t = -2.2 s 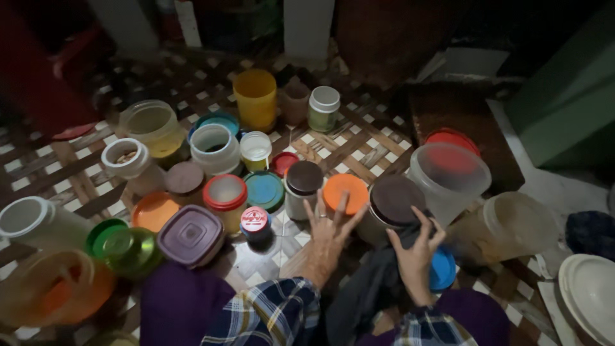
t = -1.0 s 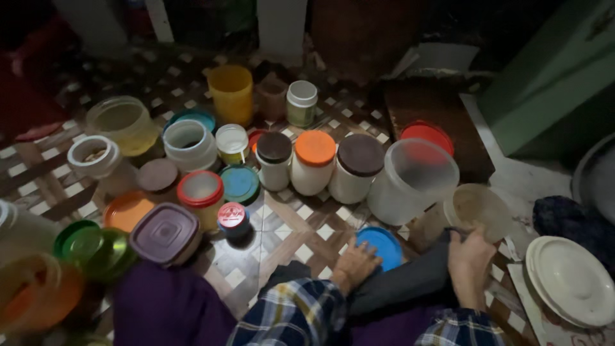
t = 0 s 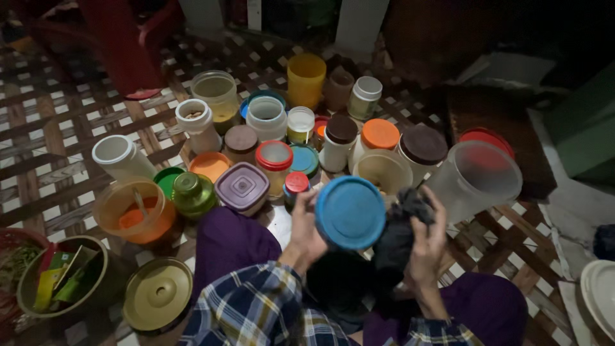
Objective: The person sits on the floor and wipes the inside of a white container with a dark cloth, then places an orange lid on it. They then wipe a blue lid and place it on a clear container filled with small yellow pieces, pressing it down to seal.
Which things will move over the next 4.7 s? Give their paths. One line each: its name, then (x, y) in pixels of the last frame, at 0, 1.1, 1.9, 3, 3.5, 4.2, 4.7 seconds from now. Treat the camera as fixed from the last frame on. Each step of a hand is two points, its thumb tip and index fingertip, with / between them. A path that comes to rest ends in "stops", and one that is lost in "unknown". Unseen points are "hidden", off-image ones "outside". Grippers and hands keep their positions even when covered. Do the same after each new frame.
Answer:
blue round lid: (350, 212) (360, 228) (341, 218) (361, 232) (358, 225) (371, 244) (368, 240)
dark cloth: (392, 245) (363, 277) (352, 275) (367, 277) (365, 274) (379, 283) (364, 283)
left hand: (313, 191)/(339, 188) (336, 201)/(357, 202) (312, 196)/(335, 195) (340, 204)/(358, 204) (331, 211)/(350, 207) (333, 221)/(350, 229) (334, 201)/(341, 225)
right hand: (407, 213)/(424, 188) (375, 234)/(355, 212) (374, 241)/(361, 218) (372, 222)/(372, 204) (365, 227)/(366, 205) (411, 237)/(411, 222) (386, 226)/(384, 226)

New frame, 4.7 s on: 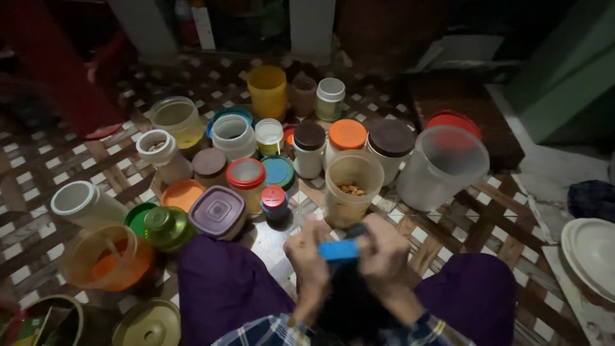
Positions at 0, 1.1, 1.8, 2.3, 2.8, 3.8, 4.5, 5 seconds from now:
blue round lid: (339, 251) (349, 257) (340, 261) (346, 251) (335, 259) (330, 259) (327, 263) (325, 267)
dark cloth: (348, 293) (354, 297) (351, 299) (352, 294) (348, 300) (357, 301) (359, 307) (357, 310)
left hand: (307, 214)/(318, 237) (315, 231)/(326, 245) (301, 221)/(316, 248) (309, 216)/(320, 235) (292, 219)/(308, 228) (302, 229)/(338, 223) (294, 240)/(325, 234) (293, 248)/(324, 243)
right hand: (361, 231)/(361, 230) (370, 233)/(369, 232) (359, 238)/(362, 247) (370, 231)/(368, 230) (361, 240)/(357, 240) (364, 274)/(345, 259) (359, 276)/(344, 263) (346, 270)/(337, 256)

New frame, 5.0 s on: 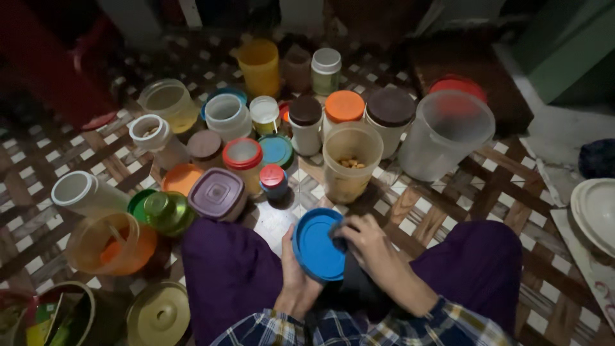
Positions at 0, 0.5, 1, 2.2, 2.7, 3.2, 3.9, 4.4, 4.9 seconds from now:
blue round lid: (322, 244) (318, 242) (313, 236) (321, 232) (346, 232) (339, 213) (349, 216) (331, 214) (332, 217)
dark cloth: (354, 284) (350, 282) (345, 283) (340, 289) (366, 271) (349, 273) (341, 279) (345, 280) (338, 276)
left hand: (288, 228)/(319, 220) (286, 224)/(316, 216) (279, 220)/(306, 211) (288, 215)/(322, 211) (331, 236)/(338, 223) (329, 227)/(337, 212) (324, 227)/(337, 214) (311, 216)/(321, 206) (308, 221)/(319, 214)
right hand: (342, 245)/(332, 232) (343, 249)/(331, 235) (339, 248)/(331, 236) (321, 275)/(319, 252) (385, 201)/(380, 210) (357, 212)/(352, 186) (334, 235)/(334, 214) (363, 247)/(339, 235) (334, 246)/(323, 229)

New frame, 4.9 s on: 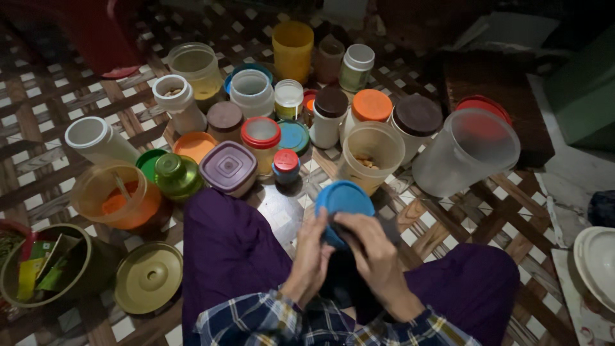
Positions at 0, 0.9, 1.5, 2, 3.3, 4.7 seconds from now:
blue round lid: (344, 211) (354, 226) (348, 215) (338, 205) (340, 217) (346, 213)
dark cloth: (344, 269) (361, 267) (355, 269) (336, 268) (349, 266) (362, 261)
left hand: (320, 210)/(331, 206) (340, 221)/(354, 213) (321, 212)/(330, 203) (309, 200)/(319, 197) (312, 207)/(322, 209) (325, 197)/(337, 192)
right hand: (345, 239)/(338, 220) (369, 216)/(364, 200) (371, 237)/(359, 219) (351, 248)/(336, 232) (380, 240)/(366, 225) (368, 195)/(372, 186)

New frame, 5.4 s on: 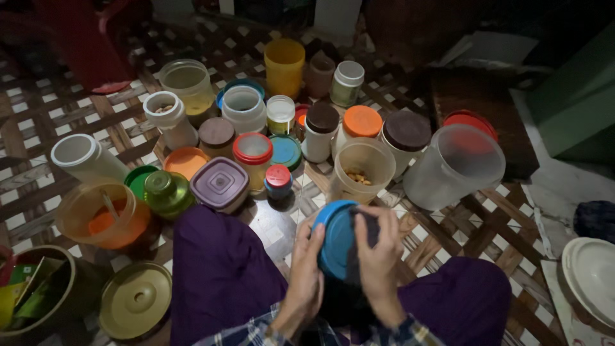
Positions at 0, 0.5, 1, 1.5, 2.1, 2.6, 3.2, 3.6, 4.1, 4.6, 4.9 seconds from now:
blue round lid: (338, 239) (335, 255) (339, 250) (340, 245) (334, 245) (330, 238) (338, 234) (332, 241) (339, 239) (343, 237) (328, 238)
dark cloth: (348, 293) (343, 302) (344, 296) (336, 277) (334, 292) (328, 280) (324, 268) (331, 271) (344, 275) (344, 275) (331, 261)
left hand: (318, 230)/(327, 220) (310, 241)/(323, 238) (313, 236)/(326, 230) (333, 237)/(337, 230) (323, 231)/(334, 229) (323, 217)/(331, 220) (323, 210)/(332, 216) (331, 210)/(340, 214) (320, 203)/(323, 209) (346, 225)/(337, 207) (324, 212)/(338, 212)
right hand: (359, 219)/(364, 211) (354, 262)/(348, 234) (361, 252)/(357, 229) (360, 244)/(361, 221) (354, 246)/(351, 225) (348, 237)/(341, 218) (326, 242)/(323, 230) (345, 228)/(342, 216) (375, 230)/(374, 223) (348, 234)/(354, 225) (338, 231)/(337, 216)

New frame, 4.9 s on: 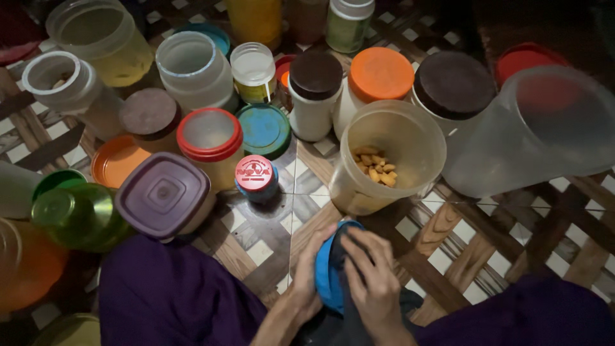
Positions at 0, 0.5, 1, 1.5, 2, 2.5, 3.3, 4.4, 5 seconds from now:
blue round lid: (334, 266) (330, 252) (327, 253) (322, 247) (322, 235) (314, 241) (305, 207) (308, 241) (299, 230)
dark cloth: (341, 312) (336, 320) (336, 320) (339, 320) (338, 311) (343, 313) (345, 317) (350, 318) (348, 327)
left hand: (326, 227)/(347, 223) (303, 216)/(339, 210) (304, 215)/(336, 205) (303, 212)/(328, 190) (306, 217)/(322, 195) (299, 212)/(316, 197) (305, 211)/(297, 178) (304, 212)/(324, 223) (263, 204)/(299, 202)
right hand: (349, 259)/(347, 239) (331, 289)/(317, 272) (344, 285)/(341, 269) (356, 281)/(332, 272) (330, 270)/(327, 258) (327, 285)/(324, 264) (328, 248)/(327, 232) (314, 235)/(329, 218) (334, 257)/(319, 245)

